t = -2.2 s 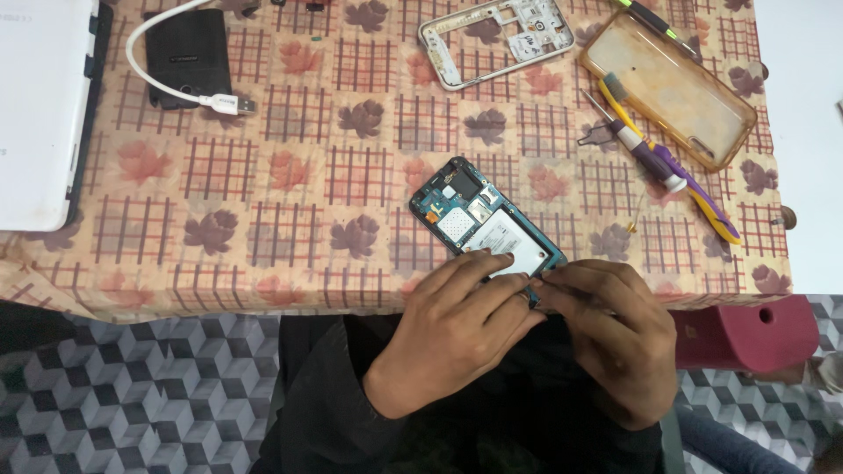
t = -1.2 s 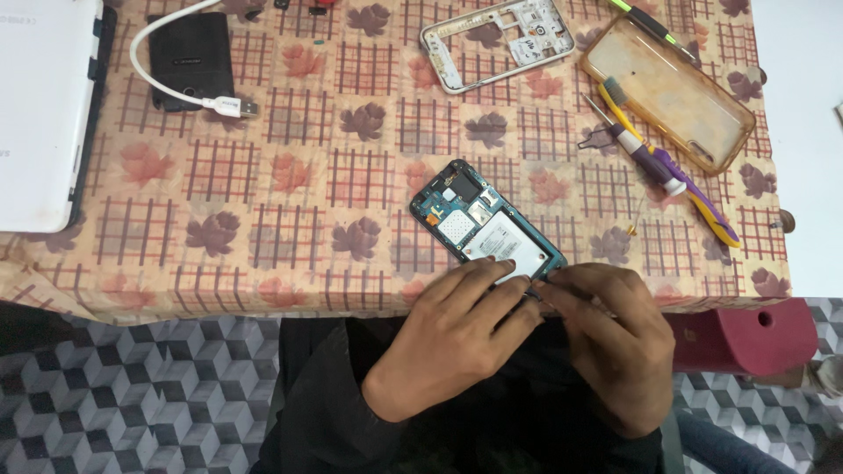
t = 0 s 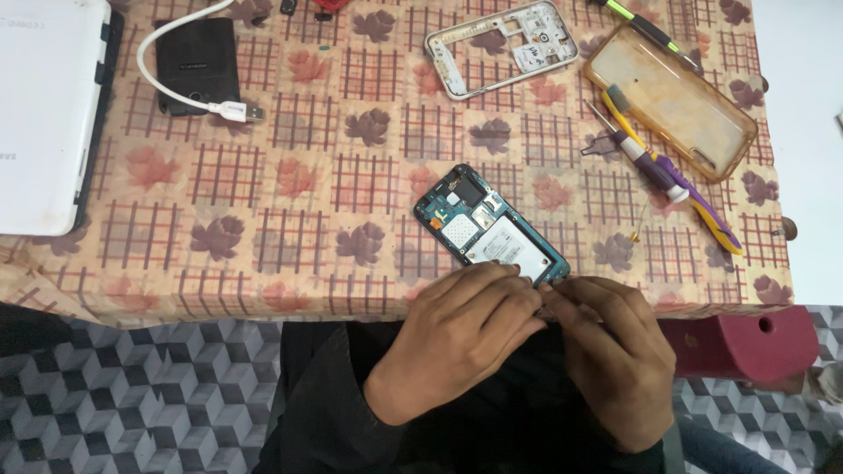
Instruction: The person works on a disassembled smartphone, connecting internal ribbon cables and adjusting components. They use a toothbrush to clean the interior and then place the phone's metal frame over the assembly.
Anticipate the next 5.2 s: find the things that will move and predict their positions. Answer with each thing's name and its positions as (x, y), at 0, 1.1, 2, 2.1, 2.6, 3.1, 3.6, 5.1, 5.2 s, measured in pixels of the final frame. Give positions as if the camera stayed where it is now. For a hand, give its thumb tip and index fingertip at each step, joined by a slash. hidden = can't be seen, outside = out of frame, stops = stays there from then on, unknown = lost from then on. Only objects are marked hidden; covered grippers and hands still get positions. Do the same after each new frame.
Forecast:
disassembled smartphone with blue circuit board: (493, 240) (495, 237) (491, 227) (492, 228) (490, 225) stops
yellow and purple toothbrush: (672, 171) (672, 171) (672, 171) (672, 171) (672, 171) (672, 171) (672, 171) (678, 163) (719, 160)
left hand: (543, 326)/(531, 299) (550, 397)/(563, 376) (520, 310)/(515, 280) (521, 310)/(516, 280) (521, 318)/(513, 279) (521, 317)/(511, 281) (441, 291)/(443, 260) (490, 294)/(460, 206) (483, 292)/(465, 206)
right hand: (562, 308)/(551, 289) (573, 305)/(547, 280) (533, 297)/(538, 285) (532, 298)/(538, 285) (528, 301)/(539, 280) (539, 305)/(533, 284) (625, 278)/(650, 247) (707, 249)/(731, 225) (724, 256)/(746, 234)

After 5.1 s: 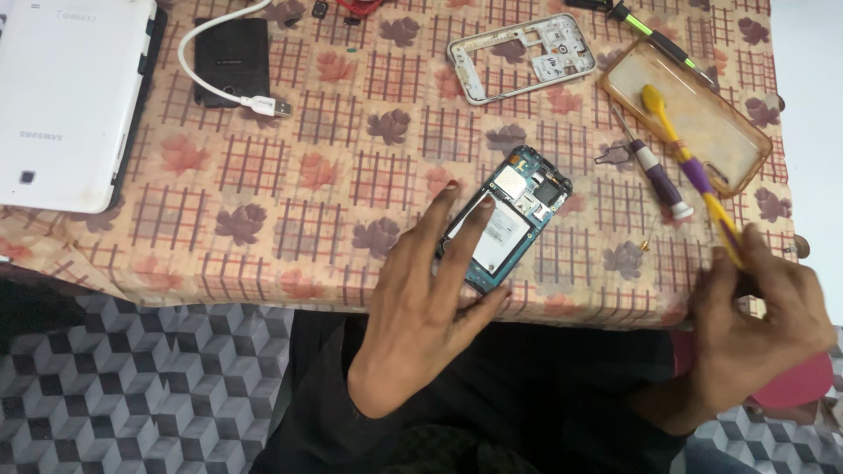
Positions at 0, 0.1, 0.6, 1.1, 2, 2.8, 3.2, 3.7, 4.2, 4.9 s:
disassembled smartphone with blue circuit board: (506, 220) (507, 220) (502, 214) (504, 213) (505, 214) (467, 239) (465, 225) stops
yellow and purple toothbrush: (694, 174) (735, 172) (603, 301) (602, 298) (586, 267) (767, 263) (666, 261) (604, 270) (591, 284) (641, 220)
left hand: (502, 293)/(478, 204) (495, 290)/(483, 204) (478, 281)/(443, 246) (479, 282)/(450, 254) (471, 274)/(443, 248) (421, 287)/(411, 251) (474, 294)/(476, 258) (476, 288)/(477, 269) (473, 286)/(472, 268) (490, 281)/(485, 248)
right hand: (720, 261)/(745, 237) (737, 268)/(761, 247) (660, 401)/(670, 372) (649, 398)/(660, 369) (641, 337)/(662, 325) (833, 362)/(829, 336) (703, 313)/(717, 322) (642, 306)/(634, 279) (646, 315)/(629, 289) (659, 271)/(659, 237)

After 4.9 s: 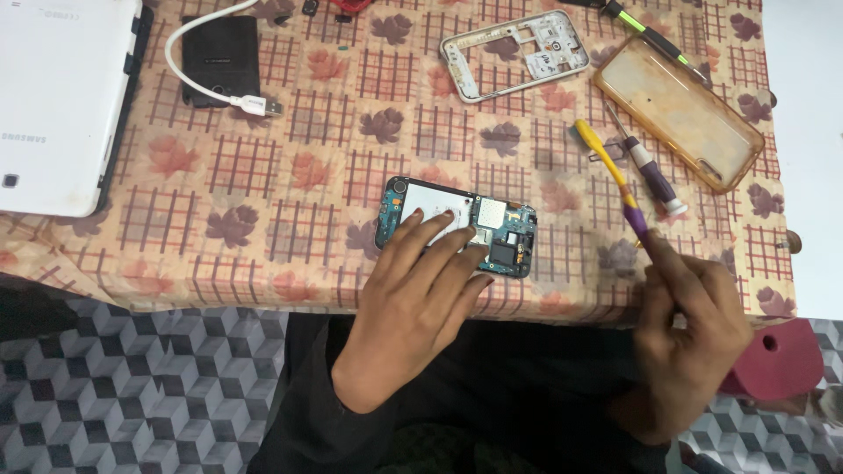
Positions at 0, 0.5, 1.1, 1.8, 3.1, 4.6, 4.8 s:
disassembled smartphone with blue circuit board: (456, 228) (455, 227) (456, 229) (456, 221) (460, 221) (491, 258) (514, 272)
yellow and purple toothbrush: (635, 220) (608, 216) (605, 215) (604, 211) (605, 210) (613, 219) (613, 219)
left hand: (486, 282)/(479, 249) (529, 286)/(506, 209) (498, 295)/(489, 213) (515, 280)/(487, 210) (517, 273)/(503, 204) (493, 308)/(534, 190) (512, 319)/(569, 228)
right hand: (653, 271)/(652, 236) (629, 254)/(635, 230) (617, 249)/(629, 227) (619, 245)/(628, 225) (618, 249)/(627, 226) (579, 306)/(589, 269) (577, 300)/(615, 254)

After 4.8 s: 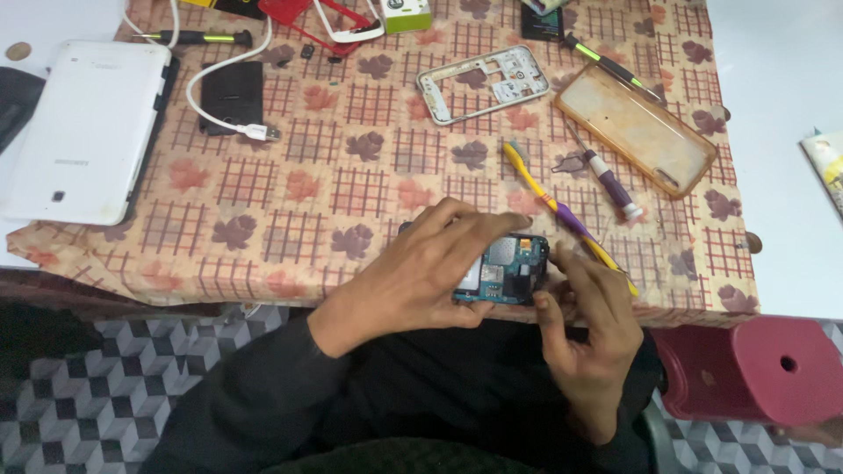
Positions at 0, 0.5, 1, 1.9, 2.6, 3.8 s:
disassembled smartphone with blue circuit board: (478, 266) (602, 313) (567, 350) (557, 343) (558, 344) (556, 362)
left hand: (482, 311)/(520, 223) (585, 363)/(560, 277) (540, 316)/(554, 293) (530, 316)/(535, 296) (539, 331)/(543, 298) (526, 346)/(540, 322)
right hand: (538, 290)/(564, 245) (617, 319)/(621, 301) (598, 333)/(637, 289) (582, 329)/(613, 290) (590, 327)/(621, 287) (578, 365)/(615, 335)

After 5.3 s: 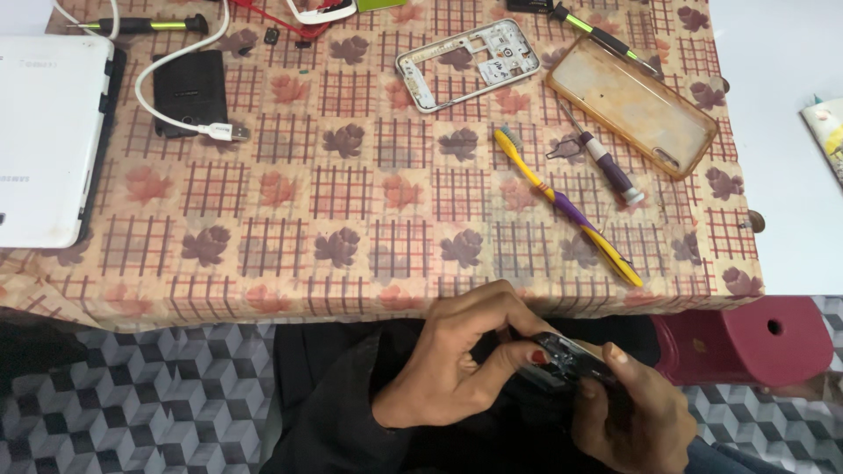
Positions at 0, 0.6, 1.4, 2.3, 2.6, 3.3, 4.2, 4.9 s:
disassembled smartphone with blue circuit board: (558, 367) (555, 348) (550, 344) (534, 362) (529, 367) (517, 348) (529, 350) (447, 240)
left hand: (545, 349)/(543, 339) (542, 331)/(530, 324) (522, 322)/(536, 302) (511, 345)/(523, 327) (500, 349)/(505, 349) (491, 320)/(474, 324) (514, 319)/(496, 313) (389, 243)/(368, 258)
right hand: (589, 368)/(618, 343) (591, 341)/(621, 315) (584, 347)/(616, 331) (558, 358)/(576, 359) (551, 364)/(565, 362) (545, 339)/(566, 323) (559, 318)/(588, 268) (538, 300)/(582, 226)

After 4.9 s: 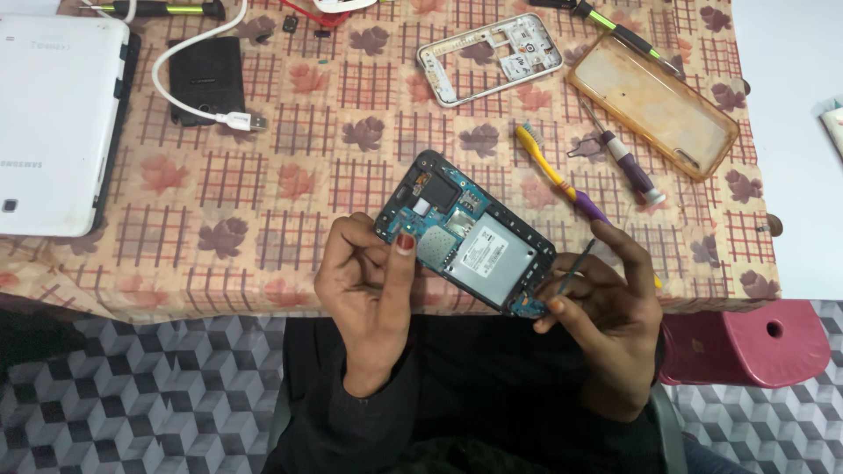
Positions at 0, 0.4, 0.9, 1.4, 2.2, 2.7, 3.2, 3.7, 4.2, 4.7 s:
disassembled smartphone with blue circuit board: (466, 236) (474, 246) (476, 258) (482, 266) (481, 262) (516, 216) (511, 215) (510, 213) (505, 213) (523, 225)
yellow and purple toothbrush: (587, 208) (587, 208) (587, 208) (587, 208) (587, 208) (587, 208) (594, 213) (647, 254) (629, 322) (653, 283)
left hand: (409, 238)/(387, 253) (414, 237)/(406, 230) (425, 244)/(418, 232) (419, 251)/(410, 239) (476, 279)/(440, 193) (519, 310)/(469, 200) (505, 308)/(467, 193) (499, 311)/(468, 191) (481, 311)/(466, 183) (482, 327)/(483, 198)
right hand: (555, 299)/(603, 225) (553, 305)/(628, 229) (502, 379)/(552, 284) (558, 364)/(554, 343) (552, 321)/(557, 292) (558, 290)/(573, 259) (640, 254)/(646, 235) (683, 278)/(682, 265) (661, 332)/(663, 315) (672, 307)/(681, 295)

